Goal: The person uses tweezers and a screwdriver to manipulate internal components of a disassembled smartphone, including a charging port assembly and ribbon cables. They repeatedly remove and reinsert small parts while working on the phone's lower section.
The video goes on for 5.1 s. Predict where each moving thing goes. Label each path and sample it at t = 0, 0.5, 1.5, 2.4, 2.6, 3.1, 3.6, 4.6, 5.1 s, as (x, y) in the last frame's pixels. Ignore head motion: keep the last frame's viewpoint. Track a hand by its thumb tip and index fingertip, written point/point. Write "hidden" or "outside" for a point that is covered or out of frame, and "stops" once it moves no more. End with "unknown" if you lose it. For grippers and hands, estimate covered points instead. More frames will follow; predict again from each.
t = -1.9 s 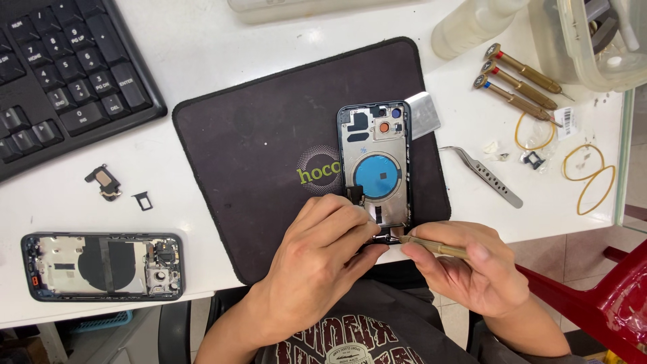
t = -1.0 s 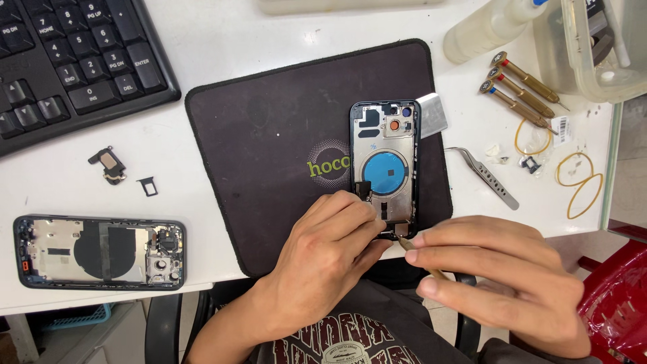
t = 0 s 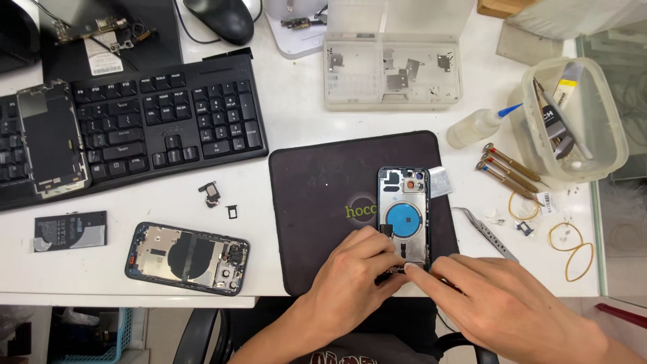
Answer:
brass precision screwdriver: (440, 273) (444, 278) (419, 264) (419, 266) (419, 266) (419, 268) (420, 272) (495, 229) (370, 155)
left hand: (405, 280)/(401, 266) (403, 277)/(400, 259) (398, 270)/(395, 243) (395, 275)/(394, 258) (394, 282)/(395, 264) (392, 276)/(394, 260) (397, 271)/(393, 258) (393, 275)/(392, 263) (387, 281)/(391, 267)
right hand: (443, 296)/(417, 264) (461, 301)/(419, 263) (424, 267)/(407, 250) (421, 259)/(405, 246) (420, 260)/(405, 246) (420, 261)/(403, 248) (419, 262)/(405, 251) (468, 223)/(432, 224) (351, 166)/(368, 123)

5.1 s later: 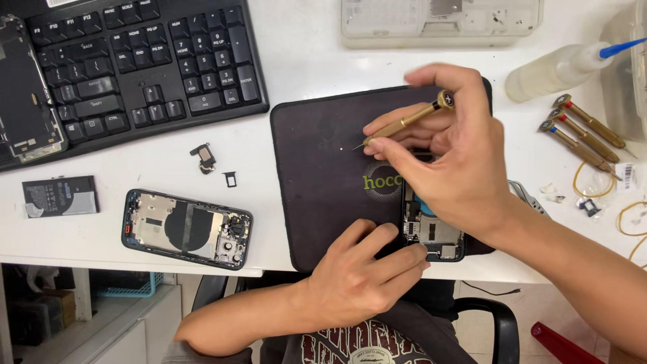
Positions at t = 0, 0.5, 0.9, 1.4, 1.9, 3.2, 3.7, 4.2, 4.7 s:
brass precision screwdriver: (406, 121) (432, 130) (492, 250) (484, 244) (484, 244) (485, 268) (472, 271) (470, 271) (450, 274)
tiny silver screw: (342, 149) (366, 159) (425, 279) (422, 268) (420, 269) hidden hidden hidden hidden
left hand: (412, 277)/(418, 261) (411, 275)/(417, 258) (421, 270)/(419, 251) (422, 270)/(422, 255) (428, 273)/(421, 255) (422, 265)/(426, 233) (426, 265)/(424, 242) (427, 269)/(424, 243) (421, 266)/(422, 245)
right hand: (379, 136)/(409, 74) (409, 150)/(446, 77) (468, 259)/(524, 200) (458, 255)/(512, 199) (457, 255)/(507, 201) (466, 278)/(492, 249) (467, 273)/(447, 253) (455, 278)/(450, 258) (449, 288)/(441, 245)

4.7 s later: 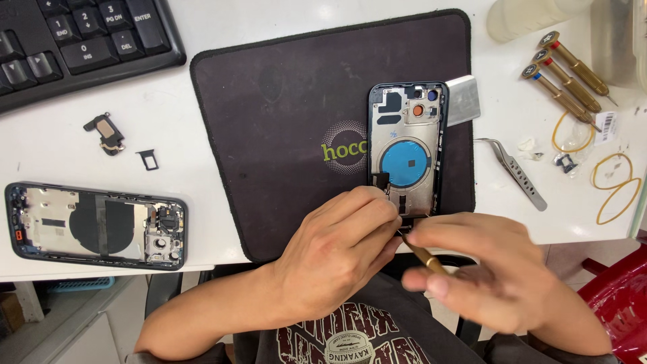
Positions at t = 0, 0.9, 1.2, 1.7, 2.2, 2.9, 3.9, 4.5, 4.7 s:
brass precision screwdriver: (429, 261) (409, 240) (439, 250) (512, 254) (602, 259) (429, 237) outside outside outside
left hand: (395, 250)/(397, 226) (389, 245)/(382, 236) (388, 245)/(379, 237) (389, 245)/(384, 230) (396, 249)/(400, 221) (393, 242)/(387, 217) (395, 254)/(387, 223) (382, 294)/(372, 241) (376, 290)/(370, 246)
right hand: (427, 273)/(420, 229) (415, 275)/(418, 241) (418, 273)/(410, 227) (442, 277)/(407, 237) (598, 250)/(571, 227) (430, 243)/(414, 219) outside/(608, 157) outside outside

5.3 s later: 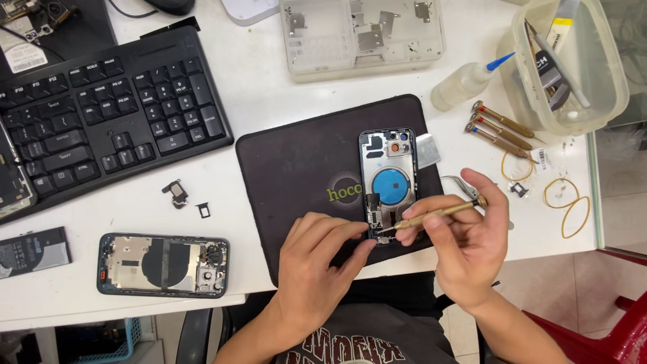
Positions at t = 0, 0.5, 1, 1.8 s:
brass precision screwdriver: (435, 215) (423, 206) (419, 206) (417, 238)
right hand: (433, 215)/(466, 169) (417, 210)/(441, 166) (416, 210)/(436, 165) (402, 246)/(422, 217)

